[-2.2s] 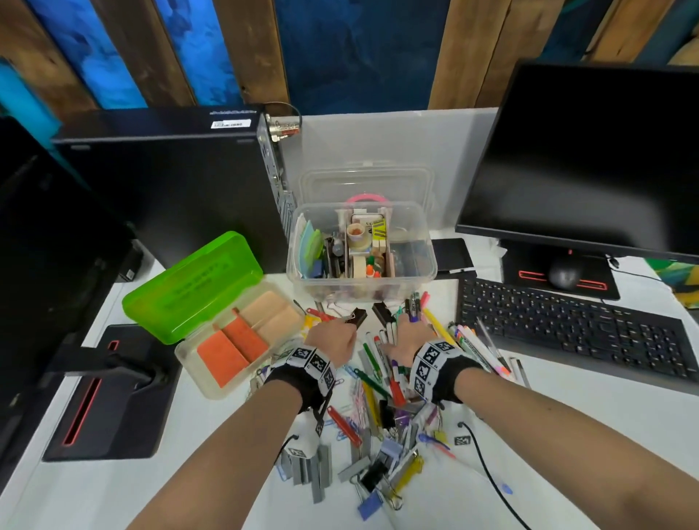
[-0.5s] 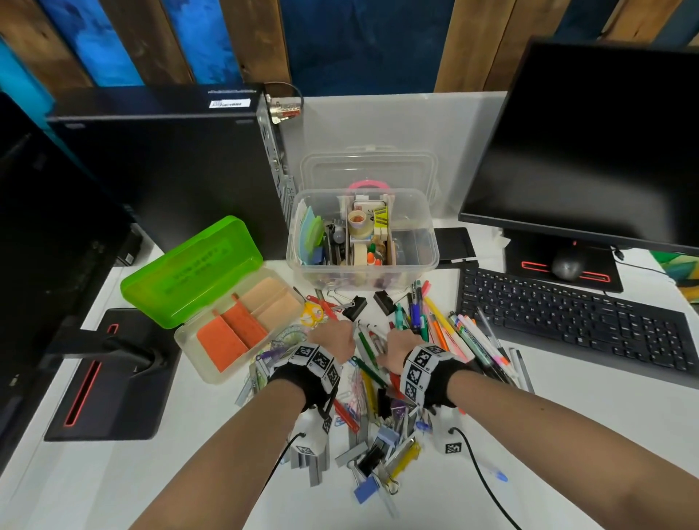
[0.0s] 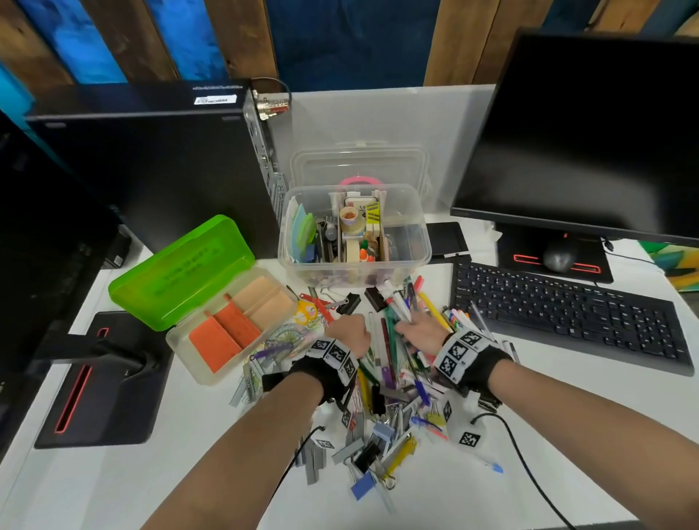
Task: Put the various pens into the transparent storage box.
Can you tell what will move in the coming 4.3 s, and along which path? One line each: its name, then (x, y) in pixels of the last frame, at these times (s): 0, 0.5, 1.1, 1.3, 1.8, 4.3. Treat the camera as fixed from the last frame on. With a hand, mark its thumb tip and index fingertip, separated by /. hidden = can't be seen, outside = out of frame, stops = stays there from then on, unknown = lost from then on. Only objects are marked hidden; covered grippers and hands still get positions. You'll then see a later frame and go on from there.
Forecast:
bunch of white markers: (402, 309) (423, 303) (415, 315) (412, 320) (395, 325) (390, 242)
left hand: (363, 327)/(355, 331) (376, 336)/(366, 338) (382, 313)/(372, 300) (392, 324)/(372, 318) (389, 330)/(380, 331) (351, 201)/(351, 205)
right hand: (396, 323)/(399, 327) (415, 323)/(421, 324) (414, 338)/(415, 337) (414, 341)/(416, 339) (399, 353)/(407, 351) (386, 235)/(387, 239)

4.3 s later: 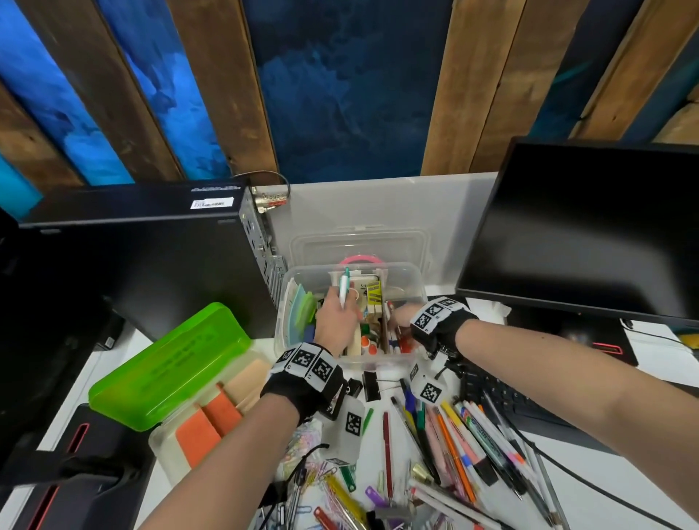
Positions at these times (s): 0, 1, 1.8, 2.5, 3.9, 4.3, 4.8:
white pen with teal tip: (344, 287) (407, 319) hidden hidden hidden hidden hidden
bunch of pens with a long yellow marker: (463, 431) (463, 431) (463, 431) (478, 444) (540, 414) (515, 433) (518, 438)
left hand: (351, 288)/(352, 290) (417, 291)/(427, 302) (440, 409)/(432, 414) (433, 406)/(428, 403) (456, 411)/(446, 391) (461, 428)/(454, 397) (473, 434)/(482, 415)
right hand: (389, 321)/(391, 322) (414, 269)/(396, 301) (482, 398)/(479, 397) (472, 438)/(486, 409) (519, 435)/(506, 418) (498, 444)/(499, 428) (500, 444)/(509, 428)

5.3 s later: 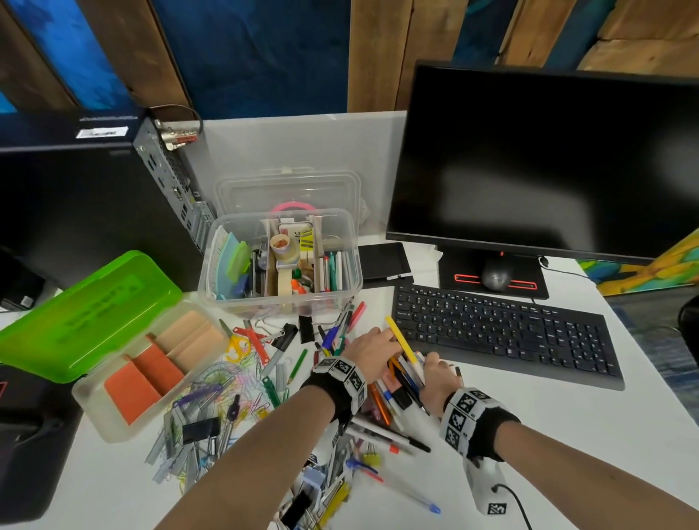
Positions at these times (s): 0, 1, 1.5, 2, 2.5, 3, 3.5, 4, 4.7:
bunch of pens with a long yellow marker: (413, 357) (393, 285) (369, 241) (354, 214) (334, 228) (326, 245) (334, 264) stops
short orange pen: (394, 362) (344, 290) (331, 281) (318, 272) (318, 272) (318, 272) (318, 272) hidden hidden
bunch of thin black and clear pens: (450, 411) (450, 411) (450, 411) (450, 411) (450, 411) (450, 411) (450, 411) (450, 411) (443, 428)
left hand: (384, 355)/(396, 354) (353, 295)/(352, 290) (311, 252)/(319, 249) (294, 256)/(300, 254) (295, 256)/(299, 246) (305, 258)/(311, 247) (308, 261)/(312, 249) (372, 336)/(367, 335) (387, 386)/(404, 376)
right hand: (423, 382)/(427, 364) (386, 308)/(393, 292) (361, 263)/(369, 249) (345, 232)/(356, 222) (332, 246)/(333, 243) (325, 270)/(325, 278) (331, 260)/(329, 271) (412, 339)/(419, 346) (427, 386)/(443, 364)

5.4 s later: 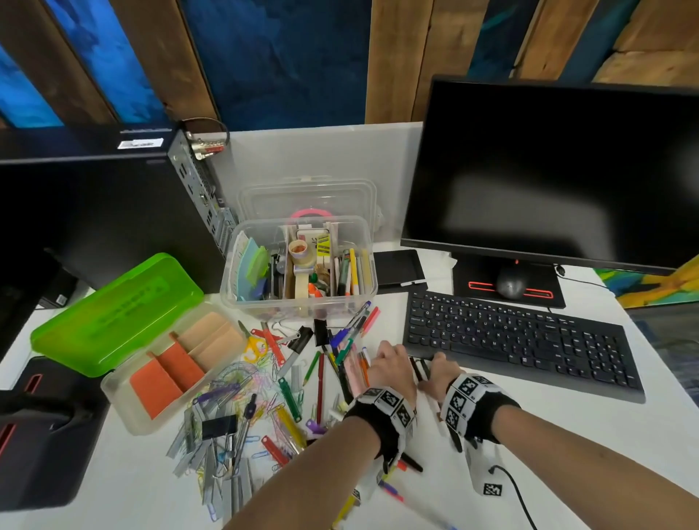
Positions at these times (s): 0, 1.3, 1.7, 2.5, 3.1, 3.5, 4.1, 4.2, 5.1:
bunch of thin black and clear pens: (440, 407) (429, 393) (431, 399) (435, 394) (368, 244) (349, 250) (354, 259) hidden hidden
pink highlighter with black cap: hidden hidden hidden hidden (323, 297) (335, 289) (349, 280) (351, 278) (347, 271)
white pen with blue cap: hidden hidden hidden hidden (340, 282) (331, 251) (322, 221) (323, 212) (340, 235)
left hand: (408, 375)/(394, 355) (406, 358)/(396, 345) (396, 367)/(389, 346) (387, 364)/(383, 339) (356, 282)/(361, 273) (328, 238)/(323, 225) (352, 250)/(352, 236) (345, 246)/(352, 236) (327, 221)/(331, 214)
right hand: (419, 381)/(436, 363) (414, 369)/(424, 359) (411, 372)/(420, 364) (426, 374)/(425, 357) (367, 233)/(365, 229) (349, 237)/(346, 244) (363, 244)/(348, 234) (362, 249)/(352, 242) (371, 249)/(364, 241)

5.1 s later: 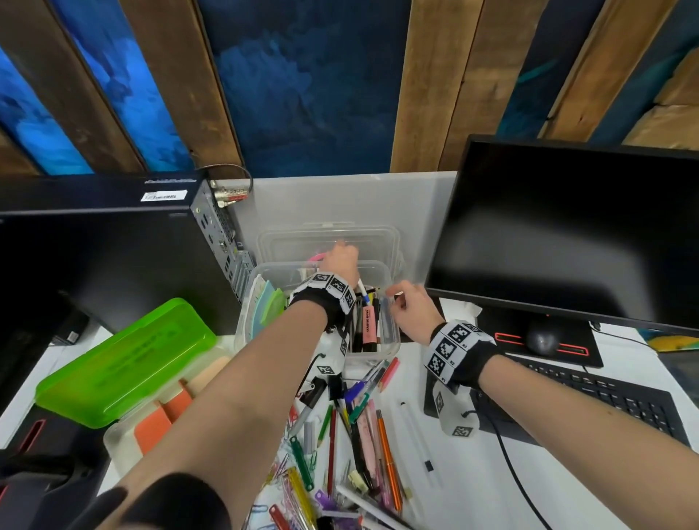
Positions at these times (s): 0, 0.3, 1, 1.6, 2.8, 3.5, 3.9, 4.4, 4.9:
white pen with blue cap: (363, 290) (359, 268) (379, 320) stops
left hand: (347, 267)/(351, 259) (345, 241)/(351, 244) (370, 295)/(370, 295) (365, 319)/(375, 303) (341, 306)/(363, 304) (388, 365)/(381, 364) (362, 386)/(362, 372) (363, 396)/(355, 379) (333, 409)/(335, 396)
right hand: (394, 301)/(386, 291) (394, 298)/(385, 290) (402, 294)/(391, 278) (403, 296)/(391, 282) (372, 282)/(370, 284) (389, 368)/(394, 379) (400, 413)/(406, 399) (403, 388)/(408, 383) (388, 380)/(388, 377)

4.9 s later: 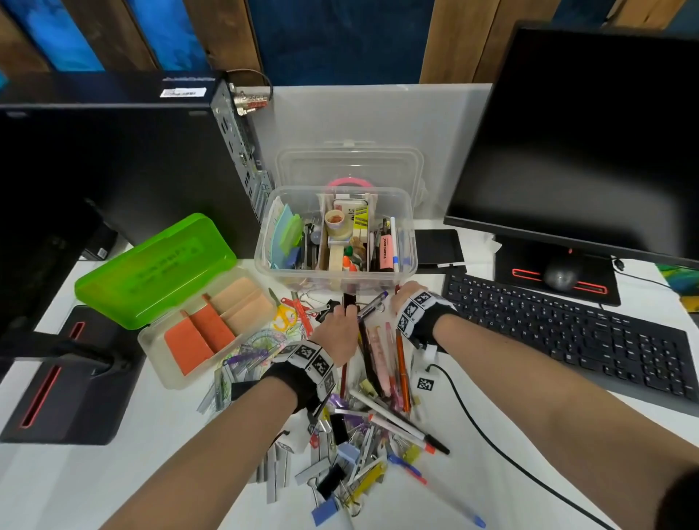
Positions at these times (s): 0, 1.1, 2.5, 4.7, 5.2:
bunch of orange and pink pens: (402, 369) (402, 375) (421, 257) (387, 241) (387, 241)
bunch of blue and green pens: (371, 306) (380, 320) (376, 186) (395, 247) (395, 247)
left hand: (348, 327)/(350, 316) (380, 343)/(366, 337) (381, 210)/(377, 226) (354, 227)/(352, 226) (383, 227)/(384, 226)
right hand: (403, 302)/(402, 302) (390, 346)/(413, 341) (407, 231)/(413, 245) (399, 216)/(400, 220) (406, 222)/(395, 216)

